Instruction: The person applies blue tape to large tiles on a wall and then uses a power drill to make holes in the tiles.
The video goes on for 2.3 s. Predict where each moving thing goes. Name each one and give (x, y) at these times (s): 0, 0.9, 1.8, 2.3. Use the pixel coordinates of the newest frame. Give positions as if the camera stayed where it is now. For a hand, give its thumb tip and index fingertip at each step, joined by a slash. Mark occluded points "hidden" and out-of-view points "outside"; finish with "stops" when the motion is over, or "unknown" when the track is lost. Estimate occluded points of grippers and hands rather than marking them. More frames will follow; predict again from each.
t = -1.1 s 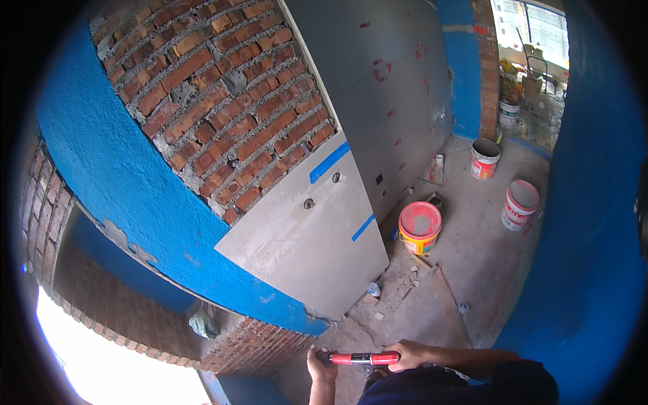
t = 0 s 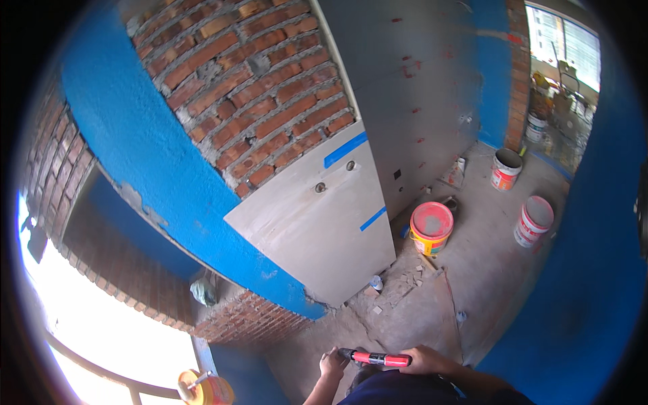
red and black handled tool: (373, 358) hidden (373, 353) (301, 352)
left hand: (345, 352)/(338, 352) (338, 335)/(341, 338) (346, 346)/(359, 348) (280, 336)/(280, 340)
right hand: (401, 371)/(399, 362) (388, 365)/(392, 357) (391, 364)/(396, 357) (326, 303)/(330, 285)

